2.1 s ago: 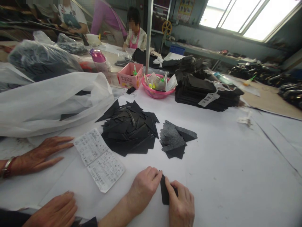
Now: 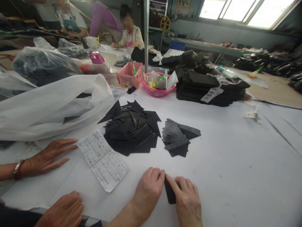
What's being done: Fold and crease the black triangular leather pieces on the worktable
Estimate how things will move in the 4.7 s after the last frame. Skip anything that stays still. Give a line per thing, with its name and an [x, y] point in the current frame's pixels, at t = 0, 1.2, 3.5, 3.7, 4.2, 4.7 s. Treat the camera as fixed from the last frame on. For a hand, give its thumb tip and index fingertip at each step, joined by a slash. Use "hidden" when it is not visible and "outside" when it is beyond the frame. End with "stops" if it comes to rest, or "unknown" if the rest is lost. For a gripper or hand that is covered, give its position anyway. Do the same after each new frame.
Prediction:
black triangular leather piece: [170, 190] [163, 185] [162, 178] [165, 180] stops
left hand: [160, 176]/[165, 171] [159, 172]/[163, 168] [163, 178]/[165, 172] [160, 177]/[165, 172] [163, 181]/[168, 176] [166, 185]/[171, 180]
right hand: [175, 187]/[168, 174] [169, 178]/[163, 170] unknown

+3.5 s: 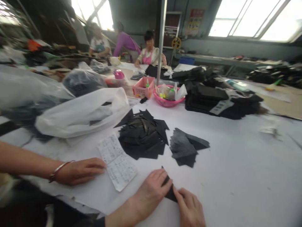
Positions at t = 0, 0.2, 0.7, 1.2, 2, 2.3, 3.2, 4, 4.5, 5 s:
left hand: [170, 188]/[172, 182] [167, 187]/[172, 182] [170, 191]/[175, 187] [173, 196]/[178, 191] [175, 203]/[180, 197] [177, 205]/[181, 200] [179, 208]/[182, 203] stops

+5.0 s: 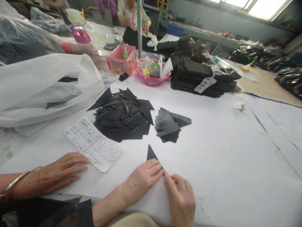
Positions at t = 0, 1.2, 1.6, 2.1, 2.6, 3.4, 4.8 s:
black triangular leather piece: [154, 161] [154, 163] [155, 163] [156, 155] [158, 145] [148, 144] hidden
left hand: [159, 175]/[163, 171] [150, 165]/[151, 145] [148, 163]/[148, 146] [143, 152]/[147, 147] [141, 153]/[149, 145] [143, 151]/[151, 141] [142, 153]/[149, 147]
right hand: [170, 183]/[167, 173] [171, 186]/[168, 175] [163, 171]/[168, 169] unknown

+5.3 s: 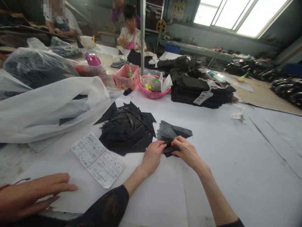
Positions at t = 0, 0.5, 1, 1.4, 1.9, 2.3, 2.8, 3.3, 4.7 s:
black triangular leather piece: [170, 148] [171, 149] [171, 150] [172, 149] [172, 149] [216, 149] [171, 190] [162, 192] [159, 197]
left hand: [159, 150]/[167, 145] [159, 151]/[164, 151] [163, 151]/[163, 155] [163, 151]/[163, 156] [162, 151]/[161, 156] [161, 152]/[162, 153] [164, 152]/[165, 152] [156, 177]/[155, 180] [154, 184]/[156, 184]
right hand: [175, 151]/[173, 147] [174, 149]/[172, 144] [171, 155]/[173, 145] [175, 155]/[173, 148] [177, 153]/[174, 151] [226, 151]/[218, 152] [169, 200]/[165, 200] [166, 189]/[165, 184] [163, 191]/[159, 184]

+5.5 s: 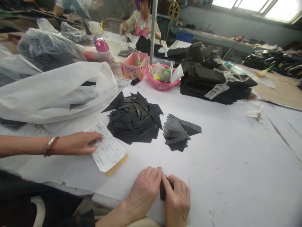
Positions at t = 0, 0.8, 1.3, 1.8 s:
black triangular leather piece: [163, 187] [163, 175] [161, 177] [159, 179]
left hand: [156, 176]/[162, 169] [132, 155]/[133, 149] unknown
right hand: [167, 184]/[163, 172] [157, 171]/[153, 162] unknown

